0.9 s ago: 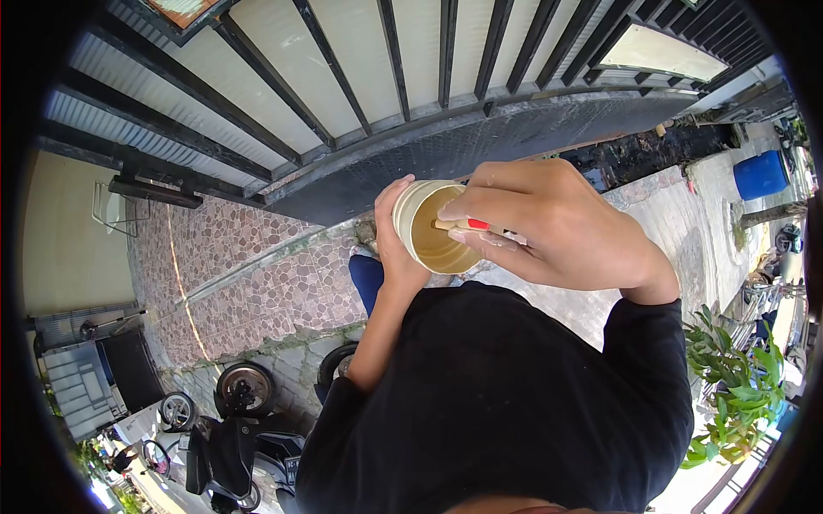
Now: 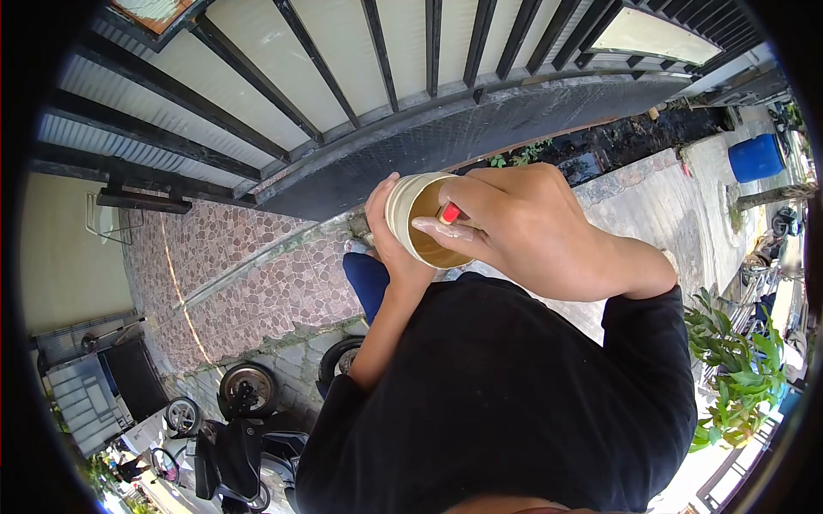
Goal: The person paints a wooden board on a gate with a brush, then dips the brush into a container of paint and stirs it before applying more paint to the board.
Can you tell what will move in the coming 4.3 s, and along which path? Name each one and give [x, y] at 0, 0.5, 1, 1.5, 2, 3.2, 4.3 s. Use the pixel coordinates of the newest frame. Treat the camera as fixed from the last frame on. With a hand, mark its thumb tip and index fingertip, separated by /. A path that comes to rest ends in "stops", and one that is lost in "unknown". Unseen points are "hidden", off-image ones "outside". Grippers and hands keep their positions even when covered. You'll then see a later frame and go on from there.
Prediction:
cream plastic paint container: [431, 221] [430, 225] [419, 229] [410, 237] [420, 232] [337, 192] [340, 179]
wooden paintbrush with red tip: [445, 215] [445, 219] [437, 219] [423, 237] [444, 218] [283, 206] [278, 184]
left hand: [454, 218]/[388, 183] [455, 218]/[390, 184] [443, 220]/[377, 192] [433, 222]/[370, 199] [441, 227]/[374, 200] [358, 231]/[299, 190] [355, 222]/[303, 177]
right hand: [443, 232]/[458, 204] [457, 232]/[473, 217] [442, 234]/[463, 219] [414, 256]/[436, 228] [426, 238]/[454, 211] [289, 224]/[279, 201] [277, 191]/[286, 176]

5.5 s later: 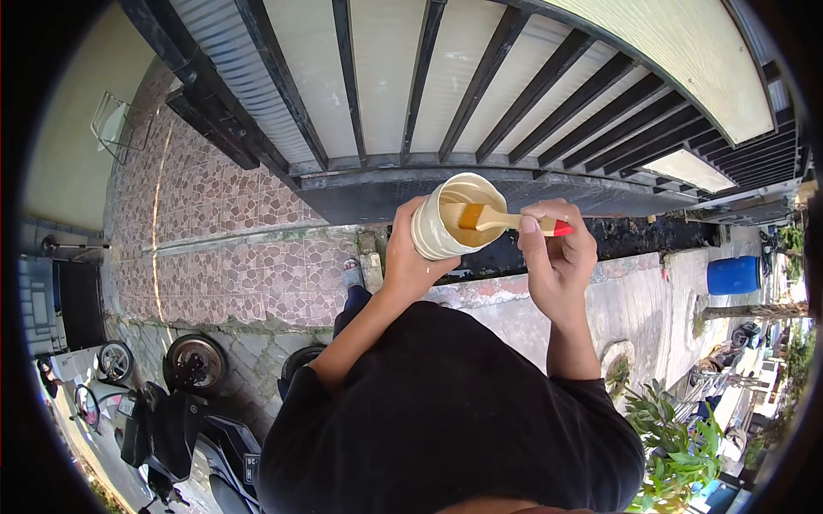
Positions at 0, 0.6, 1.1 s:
cream plastic paint container: [459, 217] [431, 191] [463, 203]
wooden paintbrush with red tip: [504, 221] [425, 187] [532, 192]
left hand: [456, 253]/[424, 198] [434, 227]/[404, 164] [459, 240]/[436, 181]
right hand: [518, 220]/[523, 210] [443, 240]/[425, 198] [572, 209]/[569, 193]

